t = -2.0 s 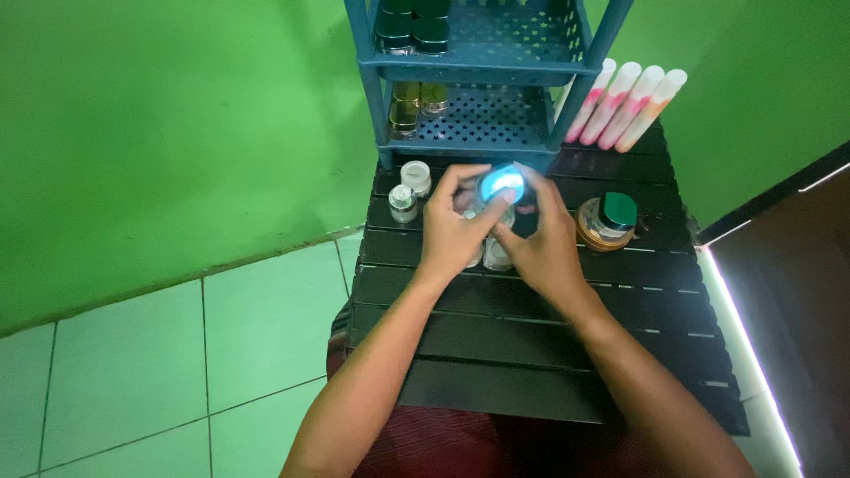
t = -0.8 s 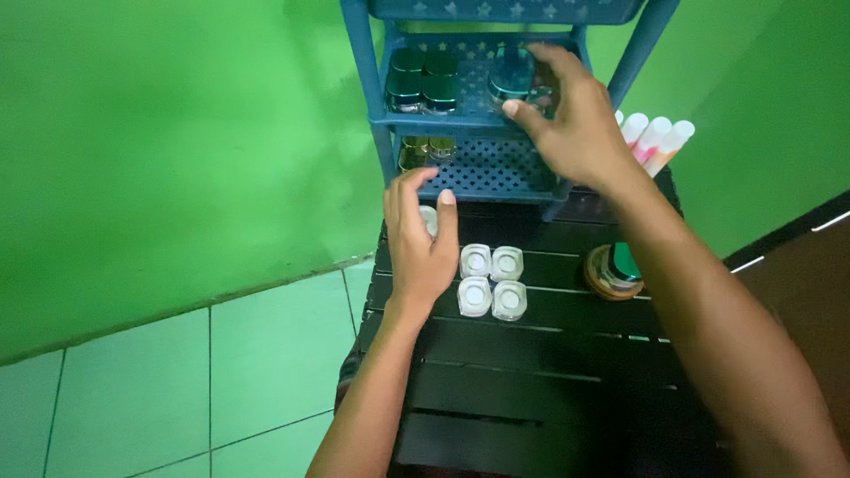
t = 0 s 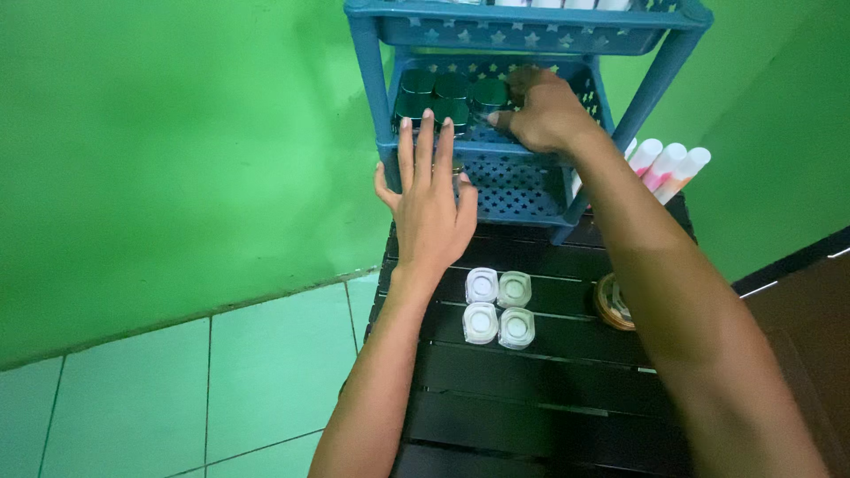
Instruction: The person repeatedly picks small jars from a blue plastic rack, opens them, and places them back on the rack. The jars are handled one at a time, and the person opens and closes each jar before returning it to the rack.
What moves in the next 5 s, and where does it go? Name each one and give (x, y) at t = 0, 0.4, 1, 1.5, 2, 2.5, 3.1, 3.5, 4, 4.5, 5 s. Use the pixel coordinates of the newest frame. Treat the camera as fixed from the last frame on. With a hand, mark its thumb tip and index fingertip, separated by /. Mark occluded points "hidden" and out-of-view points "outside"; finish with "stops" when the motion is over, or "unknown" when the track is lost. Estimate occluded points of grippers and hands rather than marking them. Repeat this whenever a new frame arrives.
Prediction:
clear jar with white inner cup: (517, 328) (517, 328) (517, 328) (517, 328) (517, 337) (555, 291) (528, 309) (523, 311) (545, 323) (532, 312) (533, 316)
square green jar lid: hidden hidden hidden hidden hidden (550, 281) (532, 296) (525, 302) (544, 314) (544, 300) (548, 299)
left hand: (460, 182)/(445, 124) (462, 184)/(445, 125) (475, 233)/(464, 187) (474, 304)/(491, 286) (468, 304)/(485, 289) (468, 302)/(487, 283) (525, 328)/(516, 278) (515, 325)/(514, 282) (524, 336)/(531, 295) (529, 336)/(526, 283) (538, 337)/(542, 298)
right hand: (491, 120)/(514, 76) (488, 126)/(503, 82) (535, 180)/(536, 164) (512, 329)/(512, 298) (509, 364)/(517, 317) (582, 280)/(568, 257) (565, 297)/(532, 282) (554, 303)/(536, 278) (520, 320)/(540, 290) (532, 316)/(533, 301) (557, 304)/(529, 284)

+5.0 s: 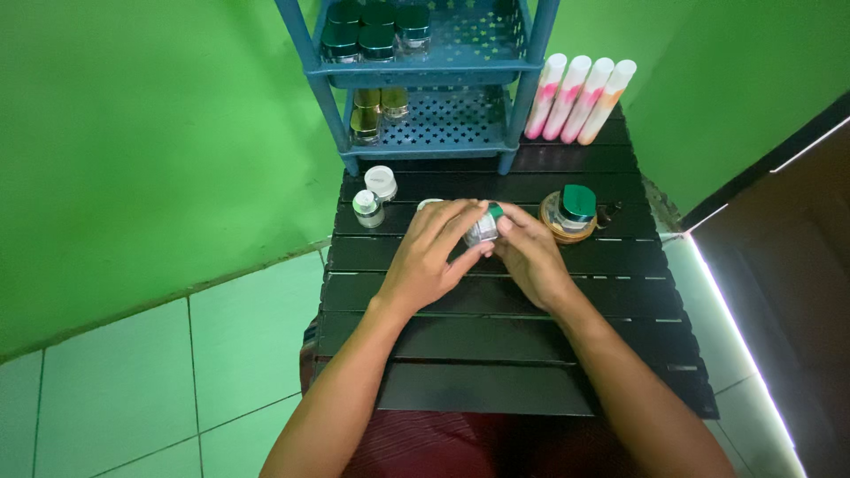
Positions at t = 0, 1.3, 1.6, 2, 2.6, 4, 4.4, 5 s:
clear jar with white inner cup: (481, 228) (457, 215) (423, 202) (446, 206) (459, 209) (466, 217) (466, 219) (472, 227)
square green jar lid: (495, 212) (493, 213) (498, 219) (502, 220) (508, 218) (507, 248) stops
round white inner jar seal: hidden (459, 216) (423, 201) (444, 201) (465, 208) (471, 216) (472, 216) (480, 230)
left hand: (487, 248)/(483, 205) (432, 200)/(459, 193) (395, 188)/(442, 187) (415, 189)/(465, 194) (432, 199)/(457, 179) (440, 203)/(474, 190) (440, 202)/(477, 190) (455, 211)/(483, 217)
right hand: (506, 219)/(482, 207) (488, 234)/(497, 191) (523, 208)/(486, 197) (529, 209)/(488, 197) (532, 204)/(506, 201) (478, 241)/(483, 217) (477, 241)/(482, 222) (484, 246)/(488, 232)

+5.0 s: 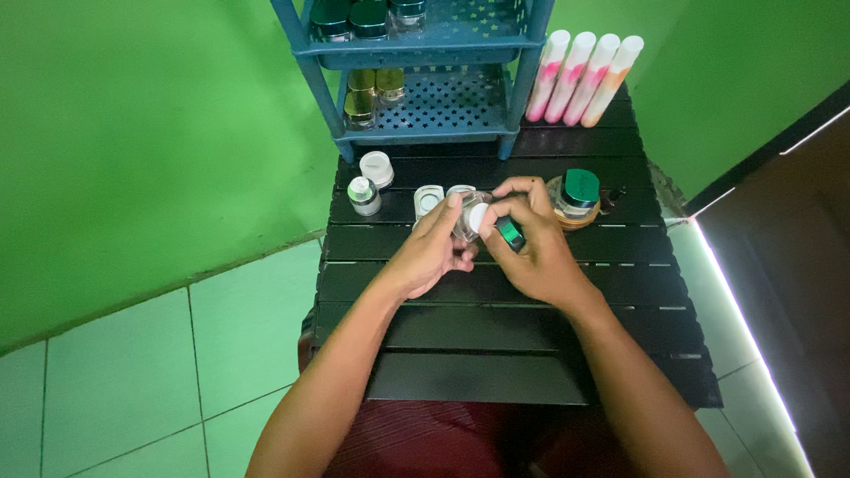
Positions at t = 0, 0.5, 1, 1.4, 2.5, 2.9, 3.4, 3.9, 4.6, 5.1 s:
square green jar lid: (510, 234) (527, 220) (522, 222) (522, 222) (520, 223) (522, 226) (511, 231) (508, 230) (506, 233) (533, 202)
round white inner jar seal: (479, 218) (510, 196) (511, 195) (512, 195) (510, 199) (498, 209) (483, 212) (482, 214) (475, 214) (463, 210)
left hand: (453, 199)/(483, 205) (444, 193)/(479, 179) (439, 192)/(467, 184) (435, 187)/(472, 189) (434, 185)/(471, 184) (441, 190)/(472, 191) (452, 197)/(482, 198) (455, 198)/(483, 198) (463, 203)/(479, 188) (459, 201)/(477, 185)
right hand: (483, 234)/(488, 219) (518, 204)/(509, 196) (524, 195)/(510, 192) (524, 197)/(510, 192) (526, 203)/(509, 197) (497, 219)/(503, 212) (488, 229)/(492, 218) (486, 227)/(491, 215) (483, 231)/(487, 216) (573, 179)/(534, 176)

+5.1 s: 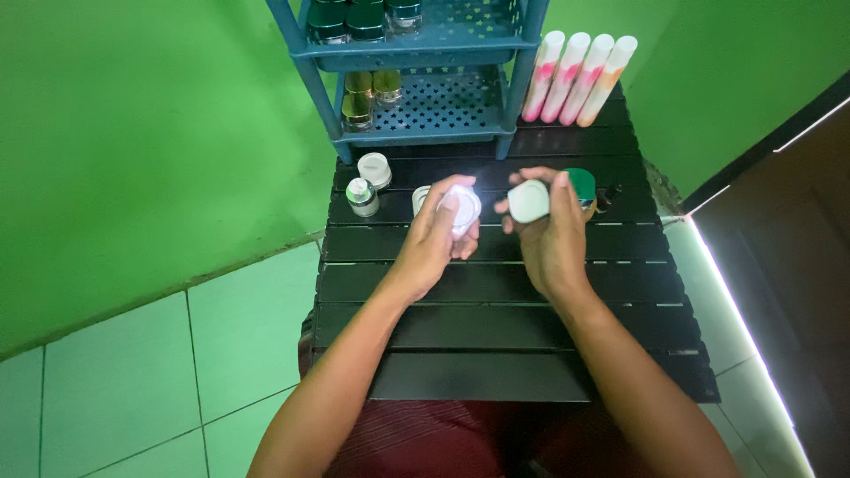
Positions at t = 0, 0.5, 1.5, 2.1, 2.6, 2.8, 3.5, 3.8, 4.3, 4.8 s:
clear jar with white inner cup: (458, 210) (454, 208) (457, 193) (471, 195) (472, 201) (472, 203) (467, 201) (473, 204) (460, 215) (461, 212)
square green jar lid: (529, 200) (528, 205) (489, 200) (492, 199) (491, 204) (493, 205) (483, 198) (482, 201) (465, 215) (464, 209)
left hand: (455, 199)/(473, 183) (462, 206)/(469, 186) (458, 204)/(452, 162) (465, 213)/(462, 170) (472, 225)/(470, 178) (473, 230)/(472, 181) (454, 201)/(463, 165) (462, 206)/(472, 173) (474, 214)/(461, 190) (443, 190)/(459, 182)
right hand: (568, 177)/(530, 175) (553, 179)/(517, 179) (474, 227)/(497, 174) (478, 227)/(495, 174) (483, 236)/(494, 180) (483, 235)/(490, 177) (472, 236)/(487, 178) (470, 236)/(483, 178) (462, 246)/(468, 187) (457, 246)/(465, 179)

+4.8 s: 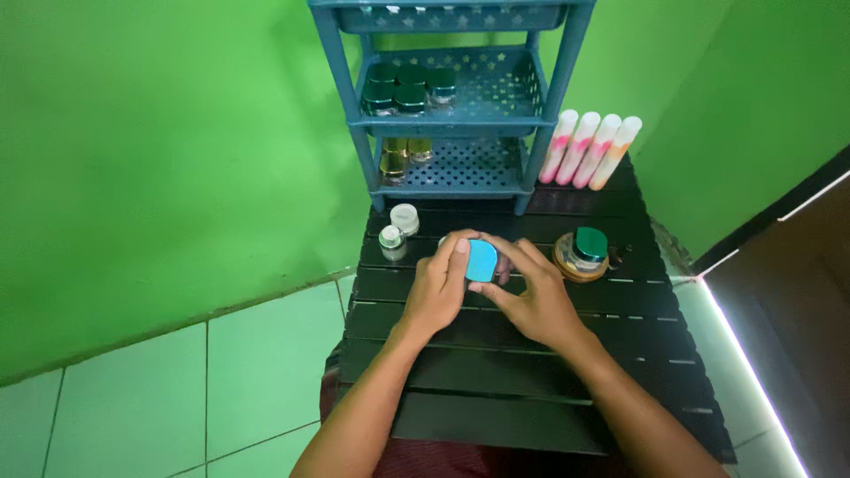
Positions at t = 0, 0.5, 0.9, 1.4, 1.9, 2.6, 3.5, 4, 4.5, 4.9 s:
clear jar with white inner cup: (478, 263) (471, 208) (470, 107) (448, 107) (443, 110) (436, 109) stops
square green jar lid: (481, 260) (471, 203) (471, 100) (449, 100) (443, 105) (436, 101) stops
clear jar with green lid: hidden (452, 284) (452, 284) (452, 284) (452, 284) (452, 284) (452, 284) (454, 292) (458, 297) (485, 273)
left hand: (463, 243)/(477, 236) (433, 201)/(444, 190) (421, 157)/(413, 112) (422, 159)/(410, 116) (422, 159)/(409, 116) (421, 165)/(399, 120) (435, 251)/(454, 232) (437, 251)/(457, 236) (438, 254)/(455, 239) (440, 259)/(452, 237)
right hand: (474, 294)/(483, 234) (470, 238)/(478, 181) (465, 133)/(486, 84) (449, 127)/(468, 92) (450, 123)/(466, 110) (462, 114)/(473, 96) (465, 306)/(462, 282) (449, 323)/(466, 299) (453, 325)/(456, 291) (481, 285)/(489, 252)

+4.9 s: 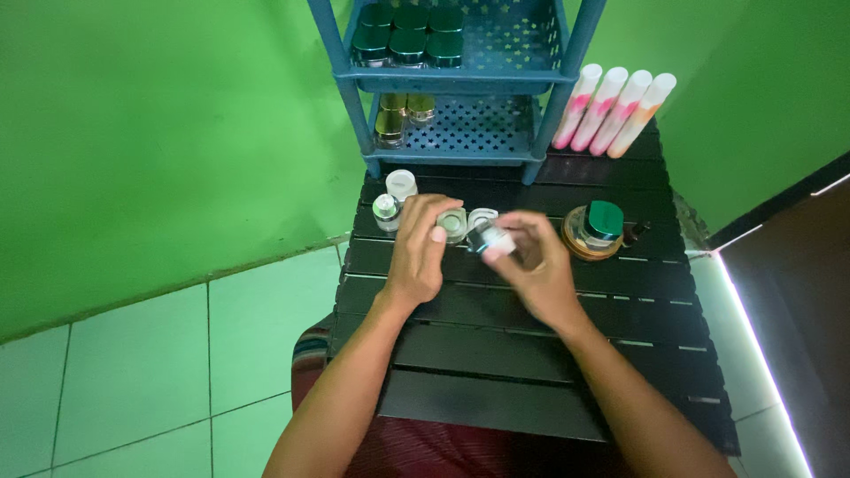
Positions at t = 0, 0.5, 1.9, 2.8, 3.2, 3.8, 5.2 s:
left hand: (443, 225)/(457, 202) (501, 260)/(493, 205) (498, 262)/(491, 207) (506, 268)/(506, 207) (495, 264)/(507, 207) (507, 263)/(492, 207) (477, 231)/(483, 219)
right hand: (486, 255)/(498, 218) (530, 222)/(495, 218) (522, 230)/(505, 216) (531, 220)/(506, 222) (497, 245)/(505, 211) (524, 223)/(506, 251) (490, 256)/(499, 218)

